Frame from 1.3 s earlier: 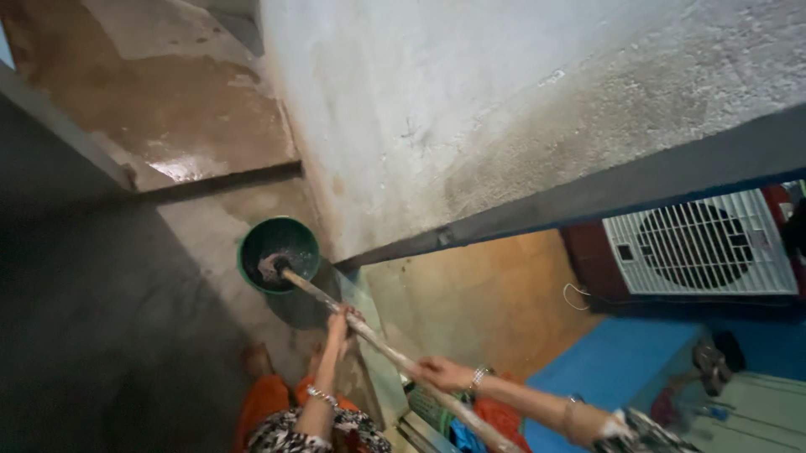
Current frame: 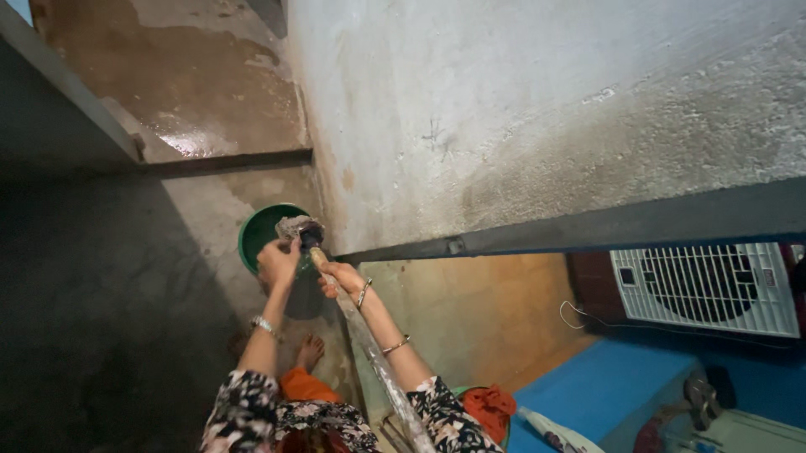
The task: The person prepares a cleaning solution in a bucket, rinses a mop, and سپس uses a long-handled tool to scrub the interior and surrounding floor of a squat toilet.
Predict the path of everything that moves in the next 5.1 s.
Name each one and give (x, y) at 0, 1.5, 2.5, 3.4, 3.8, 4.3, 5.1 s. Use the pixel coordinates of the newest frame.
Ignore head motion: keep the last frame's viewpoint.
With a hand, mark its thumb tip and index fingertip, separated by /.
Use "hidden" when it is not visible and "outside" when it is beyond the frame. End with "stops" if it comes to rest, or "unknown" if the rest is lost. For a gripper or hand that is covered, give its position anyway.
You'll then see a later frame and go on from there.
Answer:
wooden-handled string mop: (349, 306) (345, 328) (350, 304) (352, 322) (340, 315) (339, 321) (348, 323)
left hand: (297, 240)/(289, 244) (278, 271)/(269, 273) (328, 272)/(342, 280) (343, 293)/(357, 306) (285, 240)/(285, 251) (287, 231)/(277, 239) (275, 247)/(275, 258)
right hand: (317, 263)/(316, 268) (315, 301)/(320, 314) (372, 340)/(372, 340) (311, 264)/(306, 271) (312, 273)/(307, 278) (312, 276)/(307, 280) (322, 275)/(312, 279)

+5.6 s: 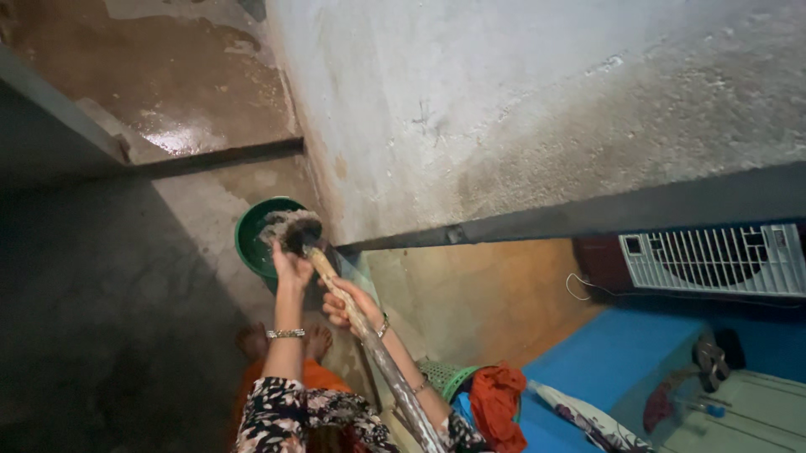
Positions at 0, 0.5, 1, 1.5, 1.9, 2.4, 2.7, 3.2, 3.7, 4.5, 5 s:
wooden-handled string mop: (350, 310) (340, 292) (333, 303) (307, 319) (313, 318) (323, 315) (328, 319) (330, 321) (333, 317) stops
left hand: (271, 230)/(304, 221) (282, 213)/(309, 209) (306, 208)/(311, 210) (308, 229)/(305, 218) (286, 221)/(292, 223) (272, 214)/(244, 202) (285, 210)/(306, 215) (301, 205)/(303, 216) (288, 193)/(304, 204) (283, 204)/(296, 208) (255, 205)/(260, 205)
right hand: (337, 280)/(323, 285) (355, 305)/(339, 307) (354, 329)/(342, 334) (339, 288)/(323, 297) (316, 264)/(319, 242) (307, 262)/(313, 249) (305, 244)/(327, 225) (312, 214)/(317, 215) (326, 206)/(325, 211) (292, 201)/(297, 201) (318, 297)/(310, 289)

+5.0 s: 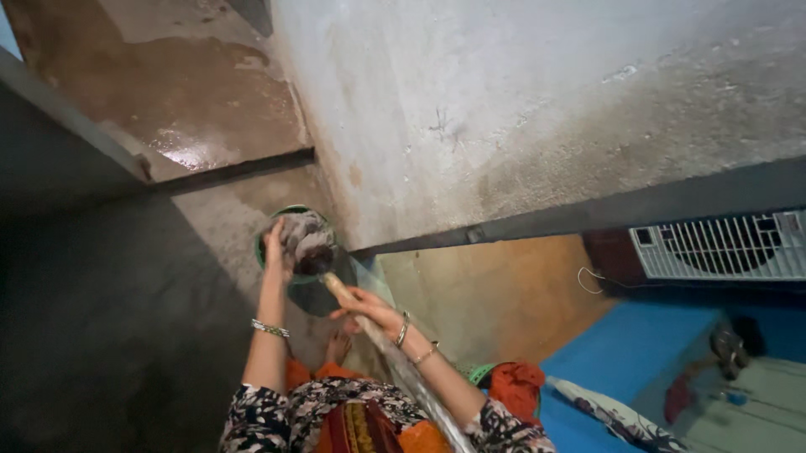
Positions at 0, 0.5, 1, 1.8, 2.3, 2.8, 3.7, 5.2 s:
wooden-handled string mop: (360, 317) (345, 321) (267, 255) (379, 216) (299, 107) outside outside hidden
left hand: (281, 216)/(283, 216) (281, 288)/(274, 247) (283, 276)/(289, 255) (234, 222)/(241, 203) (214, 161)/(214, 140) outside outside outside
right hand: (346, 301)/(337, 294) (317, 314)/(319, 305) (283, 283)/(286, 274) (500, 215)/(587, 248) outside/(338, 20) outside outside unknown

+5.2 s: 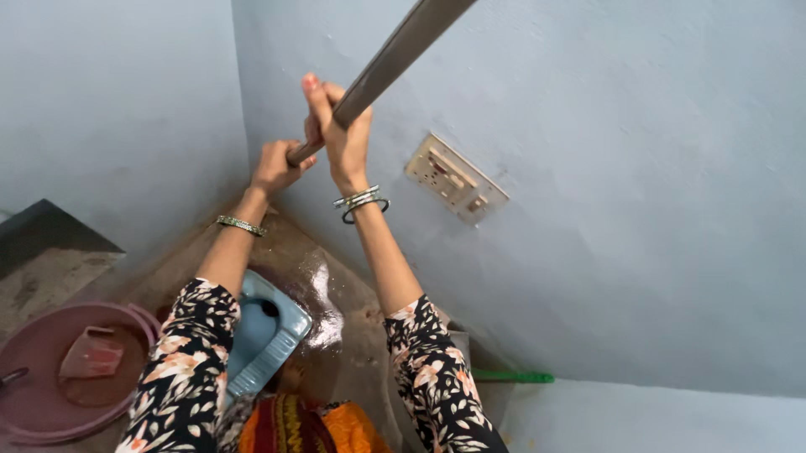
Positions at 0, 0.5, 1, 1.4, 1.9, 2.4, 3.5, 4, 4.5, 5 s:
wooden-handled string mop: (321, 138) (295, 145) (265, 88) (257, 110) (229, 135) (218, 142) (339, 160) (406, 224) (444, 267) (409, 232)
left hand: (312, 160)/(300, 162) (293, 168)/(286, 171) (279, 130)/(261, 138) (268, 149)/(253, 151) (231, 175)/(227, 177) (226, 191)/(215, 189) (338, 197)/(334, 197) (397, 259)/(397, 256) (436, 290)/(435, 287) (403, 263)/(404, 261)
right hand: (312, 80)/(318, 123) (268, 122)/(283, 148) (239, 10)/(237, 20) (246, 10)/(245, 48) (214, 53)/(221, 86) (206, 43)/(214, 77) (351, 97)/(348, 130) (438, 164)/(431, 198) (463, 205)/(452, 230) (420, 156)/(426, 193)

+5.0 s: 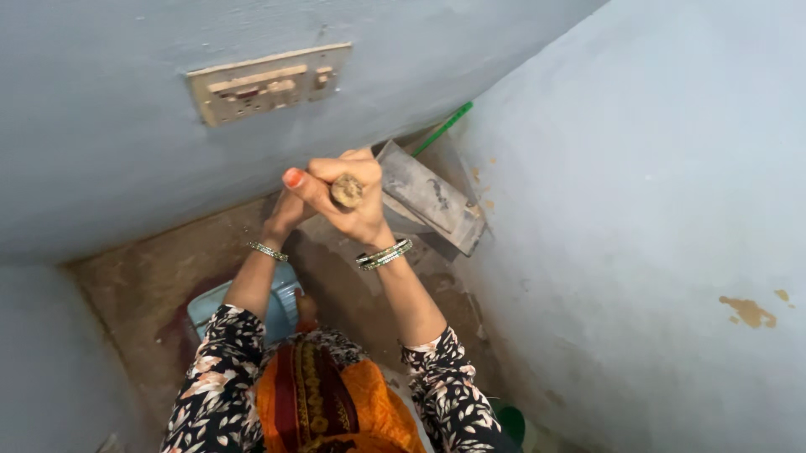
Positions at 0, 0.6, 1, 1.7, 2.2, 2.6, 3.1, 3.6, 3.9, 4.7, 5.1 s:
wooden-handled string mop: (327, 195) (177, 243) (70, 286) (100, 302) (251, 241) (348, 218) (338, 218) (194, 252) (95, 292) (42, 381) (33, 385)
left hand: (330, 195)/(326, 189) (206, 241)/(200, 236) (116, 276)/(111, 277) (138, 280)/(134, 283) (270, 221)/(267, 207) (348, 196)/(355, 192) (340, 212)/(340, 210) (205, 250)/(185, 232) (129, 275)/(125, 273) (114, 352)/(107, 358) (99, 349)/(103, 359)
right hand: (289, 174)/(342, 197) (94, 248)/(179, 264) outside/(51, 327) outside/(74, 338) (163, 260)/(225, 282) (305, 202)/(349, 224) (314, 197)/(353, 229) (169, 244)/(217, 277) (4, 316)/(82, 335) outside outside

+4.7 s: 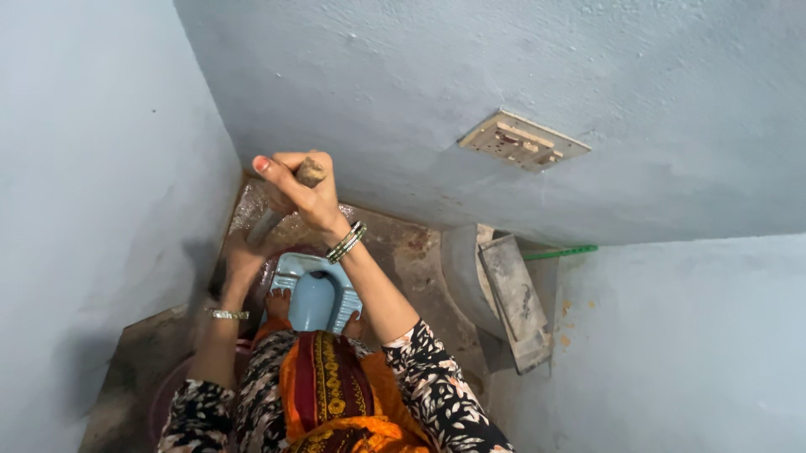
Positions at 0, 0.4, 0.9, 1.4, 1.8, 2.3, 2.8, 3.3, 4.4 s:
wooden-handled string mop: (268, 219) (265, 217) (266, 176) (349, 180) (440, 213) (521, 257) (528, 264) (494, 255) (356, 205)
left hand: (273, 239)/(264, 240) (267, 231)/(261, 239) (270, 156)/(278, 159) (334, 167)/(338, 177) (419, 187)/(419, 197) (500, 241)/(501, 248) (511, 258)/(513, 254) (465, 256)/(469, 246) (343, 215)/(346, 207)
right hand: (263, 161)/(293, 195) (250, 163)/(286, 196) (206, 155)/(257, 182) (331, 144)/(349, 182) (445, 183)/(463, 214) (546, 231)/(558, 259) (564, 237)/(565, 264) (531, 229)/(539, 262) (390, 177)/(399, 213)

